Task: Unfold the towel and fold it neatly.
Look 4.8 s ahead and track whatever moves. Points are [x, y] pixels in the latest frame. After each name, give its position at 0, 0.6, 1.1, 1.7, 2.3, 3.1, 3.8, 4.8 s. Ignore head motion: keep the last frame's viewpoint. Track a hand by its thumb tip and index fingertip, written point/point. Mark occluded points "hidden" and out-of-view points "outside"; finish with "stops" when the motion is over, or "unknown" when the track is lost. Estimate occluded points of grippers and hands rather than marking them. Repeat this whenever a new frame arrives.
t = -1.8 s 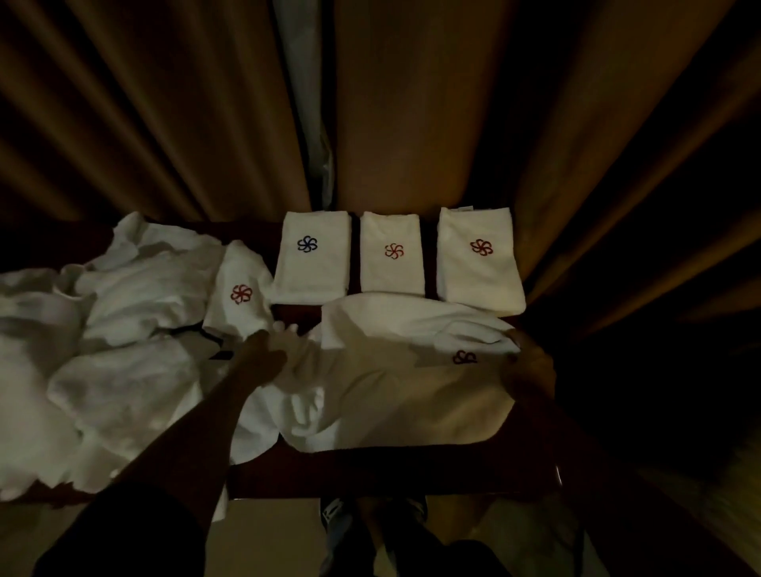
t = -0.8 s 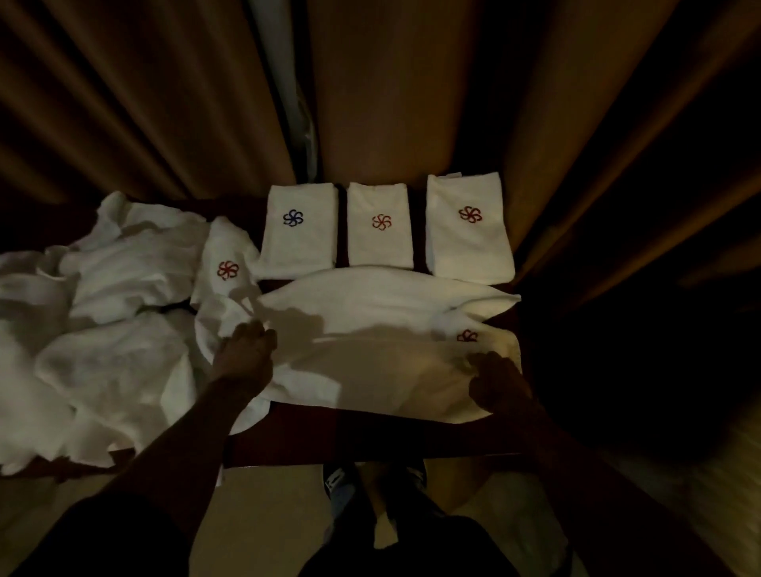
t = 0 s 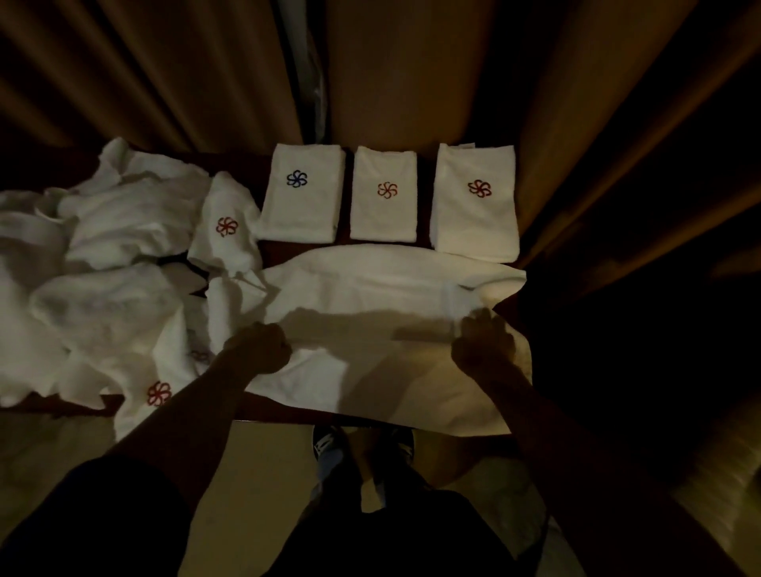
white towel with red flower logo: [375, 335] [378, 349] [367, 347] [353, 333] [332, 334] [310, 339] [325, 354] [333, 345]
left hand: [288, 342]/[275, 341] [284, 300]/[262, 284] [252, 301]/[247, 287] [194, 236]/[194, 225] [209, 249]/[201, 230] [159, 264]/[156, 269] [182, 275]/[169, 256] [209, 257]/[197, 262]
right hand: [464, 338]/[465, 336] [437, 344]/[448, 339] [397, 328]/[404, 300] [400, 310]/[412, 282] [272, 268]/[285, 242] [219, 292]/[218, 261] [272, 317]/[275, 298] [276, 265]/[289, 275]

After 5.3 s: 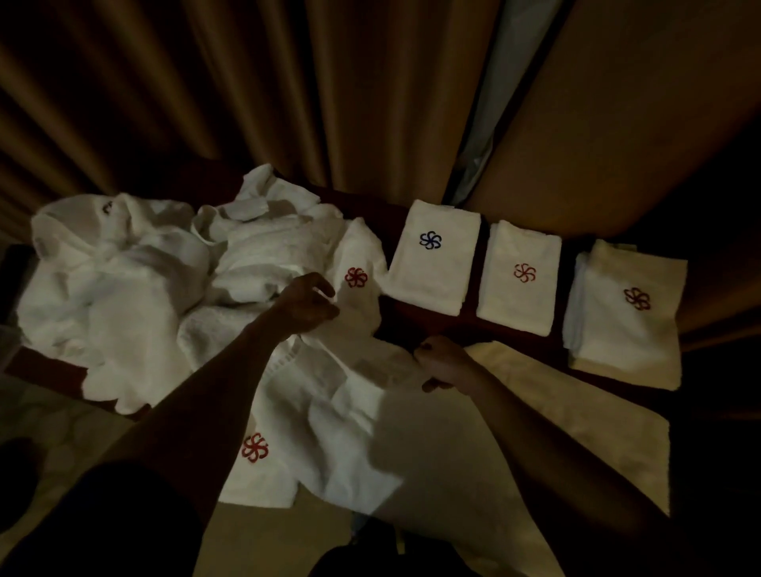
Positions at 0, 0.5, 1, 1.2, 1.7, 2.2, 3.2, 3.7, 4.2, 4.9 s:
white towel with red flower logo: [452, 446] [446, 435] [441, 427] [440, 424] [427, 401] [444, 415] [424, 407] [430, 420] [444, 440] [462, 452]
left hand: [340, 309]/[333, 295] [322, 290]/[336, 283] [323, 282]/[332, 261] [324, 275]/[331, 255] [304, 246]/[309, 228] [344, 302]/[356, 275] [404, 367]/[409, 349] [393, 364]/[395, 352] [410, 342]/[408, 332] [349, 368]/[353, 354]
right hand: [415, 349]/[416, 349] [418, 331]/[417, 322] [412, 324]/[405, 326] [414, 308]/[415, 303] [401, 298]/[400, 262] [451, 348]/[455, 318] [579, 458]/[575, 447] [587, 470]/[582, 458] [630, 450]/[627, 441] [704, 446]/[678, 447]

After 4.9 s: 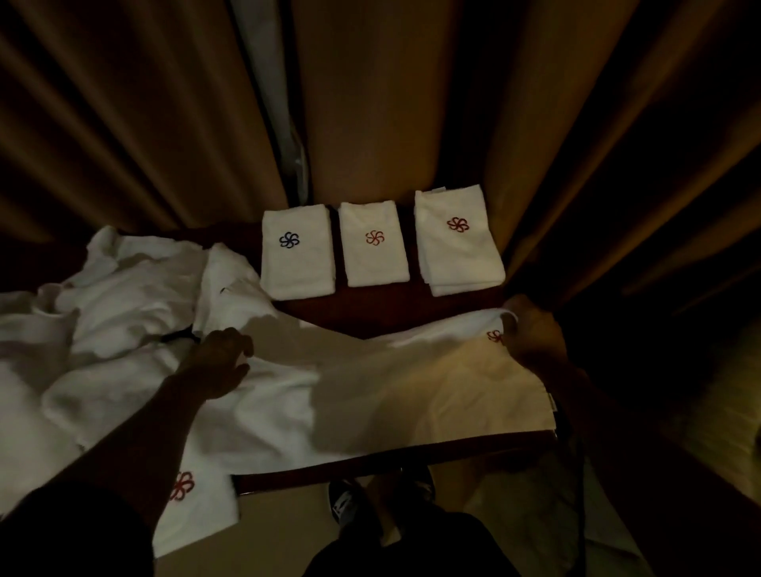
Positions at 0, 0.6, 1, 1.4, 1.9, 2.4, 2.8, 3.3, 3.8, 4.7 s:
white towel with red flower logo: [363, 395] [373, 387] [354, 296] [373, 306] [380, 369] [389, 375] [383, 375] [379, 374] [382, 378] [370, 340]
left hand: [242, 371]/[242, 357] [254, 330]/[250, 324] [218, 245]/[203, 245] [249, 340]/[238, 321] [260, 448]/[252, 409] [262, 420]/[241, 390] [283, 389]/[261, 363] [277, 355]/[262, 326] [282, 349]/[270, 320] [255, 305]/[242, 295]
right hand: [502, 300]/[504, 314] [503, 304]/[509, 304] [522, 246]/[523, 243] [525, 299]/[518, 296] [513, 396]/[508, 391] [523, 404]/[516, 376] [483, 383]/[491, 355] [439, 340]/[450, 310] [457, 337]/[461, 303] [470, 282]/[476, 274]

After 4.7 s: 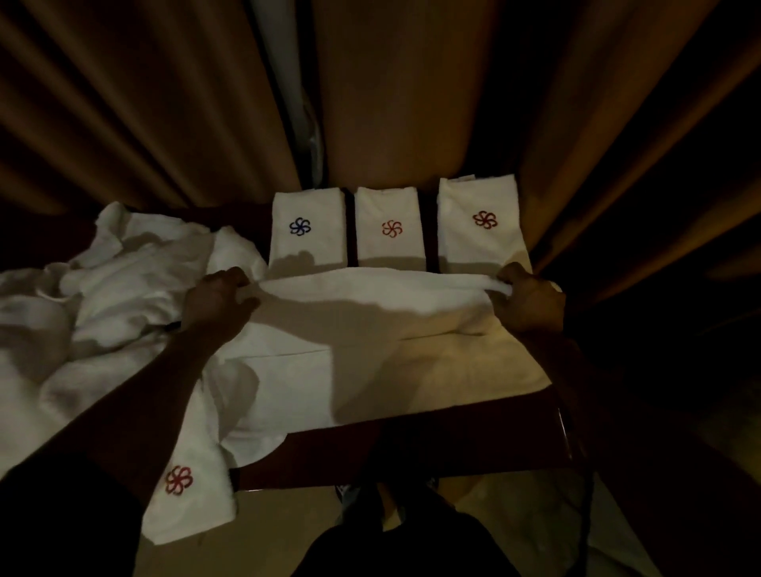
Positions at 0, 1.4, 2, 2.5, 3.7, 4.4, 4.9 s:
white towel with red flower logo: [378, 345] [383, 369] [383, 379] [383, 378] [398, 375] [397, 374] [383, 379]
left hand: [258, 302]/[245, 291] [248, 335]/[245, 331] [201, 405]/[221, 396] [254, 429]/[238, 395] [296, 400]/[255, 358] [324, 402]/[301, 355] [253, 449]/[215, 393]
right hand: [493, 291]/[501, 281] [505, 346]/[513, 345] [524, 360]/[536, 358] [527, 396]/[535, 358] [500, 390]/[517, 352] [488, 388]/[524, 349] [345, 390]/[346, 351]

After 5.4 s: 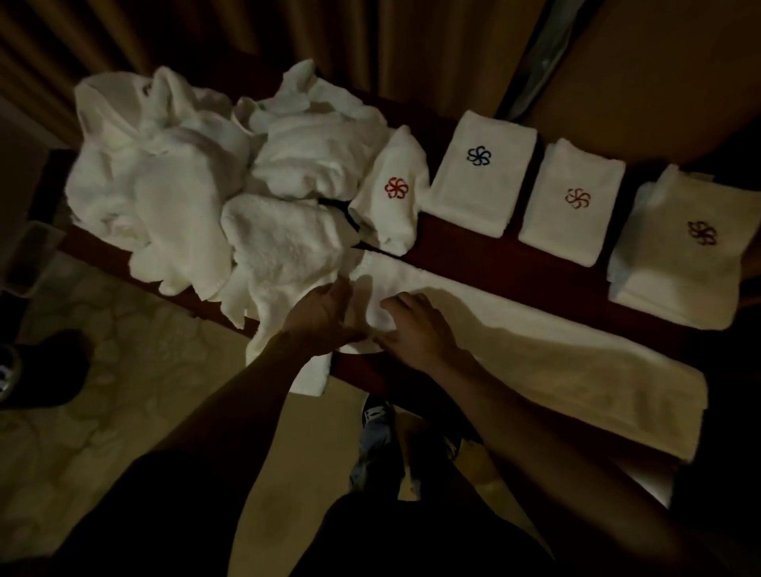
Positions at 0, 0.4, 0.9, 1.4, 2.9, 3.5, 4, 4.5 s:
white towel with red flower logo: [493, 347] [496, 346] [507, 346] [510, 343] [515, 348] [538, 343] [584, 364] [575, 360]
left hand: [369, 332]/[350, 278] [363, 323]/[353, 289] [375, 326]/[365, 291] [352, 281]/[347, 288] [377, 294]/[360, 280] [384, 237]/[373, 225] [478, 284]/[478, 274] [496, 318]/[500, 305]
right hand: [376, 337]/[384, 305] [383, 318]/[387, 307] [413, 289]/[415, 301] [413, 287]/[414, 298] [421, 316]/[437, 286] [409, 264]/[422, 235] [484, 285]/[478, 287] [549, 340]/[552, 342]

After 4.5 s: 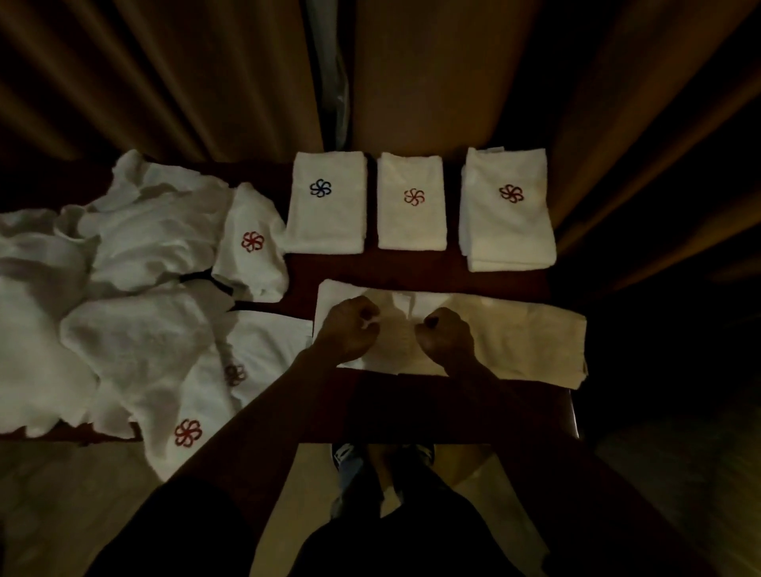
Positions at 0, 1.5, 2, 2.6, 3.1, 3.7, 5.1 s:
white towel with red flower logo: [449, 335] [458, 335] [458, 334] [466, 336] [465, 334] [465, 331] [433, 331]
left hand: [374, 326]/[375, 312] [368, 336]/[359, 303] [355, 355]/[345, 295] [390, 348]/[380, 308] [412, 329]/[395, 294] [559, 339]/[546, 320] [479, 292]/[469, 291]
right hand: [423, 327]/[428, 328] [405, 331]/[427, 327] [414, 325]/[429, 314] [451, 347]/[470, 318] [456, 337]/[482, 316] [585, 362]/[605, 365] [459, 308]/[468, 303]

